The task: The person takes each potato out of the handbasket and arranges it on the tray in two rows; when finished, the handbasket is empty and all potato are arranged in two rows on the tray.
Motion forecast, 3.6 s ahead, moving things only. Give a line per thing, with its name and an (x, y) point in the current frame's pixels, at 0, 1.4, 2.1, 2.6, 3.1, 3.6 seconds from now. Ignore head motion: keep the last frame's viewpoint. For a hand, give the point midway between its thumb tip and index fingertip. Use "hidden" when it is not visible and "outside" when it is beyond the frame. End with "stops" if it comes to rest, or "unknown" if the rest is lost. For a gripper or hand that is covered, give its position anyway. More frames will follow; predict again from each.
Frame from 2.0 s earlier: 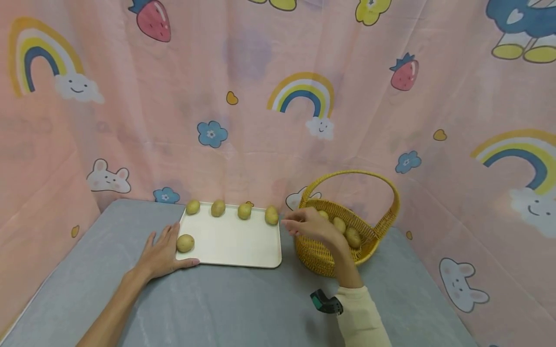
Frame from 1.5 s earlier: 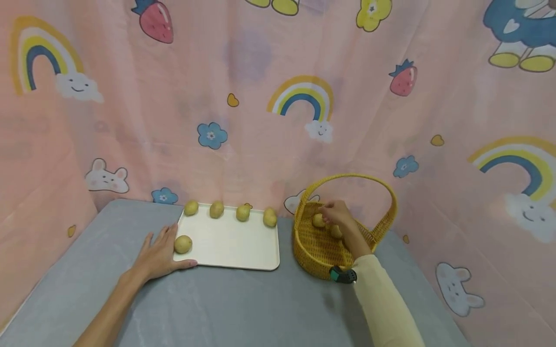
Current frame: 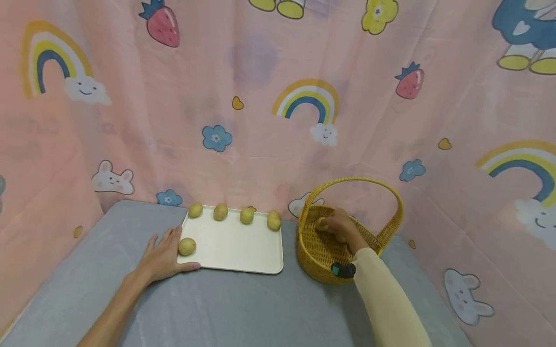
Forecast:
small yellow potato: (322, 225) (247, 242) (214, 245) stops
right hand: (336, 221) (254, 237) (222, 241) (223, 240) (222, 241) (227, 237)

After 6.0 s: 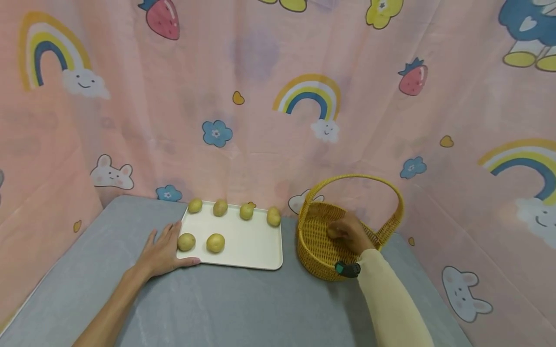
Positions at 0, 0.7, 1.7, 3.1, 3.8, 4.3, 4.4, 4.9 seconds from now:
small yellow potato: (335, 230) (338, 222) (264, 238) (245, 245) stops
right hand: (341, 229) (346, 217) (271, 231) (256, 234) (315, 221) (360, 220) (359, 224) (356, 240)

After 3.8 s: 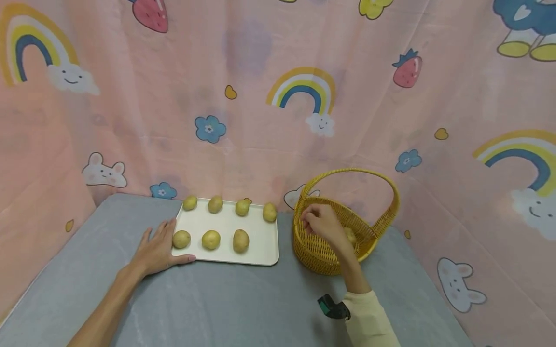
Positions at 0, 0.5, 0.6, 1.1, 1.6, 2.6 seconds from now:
right hand: (311, 216) (355, 215) (355, 219) (352, 234) (351, 228) unknown

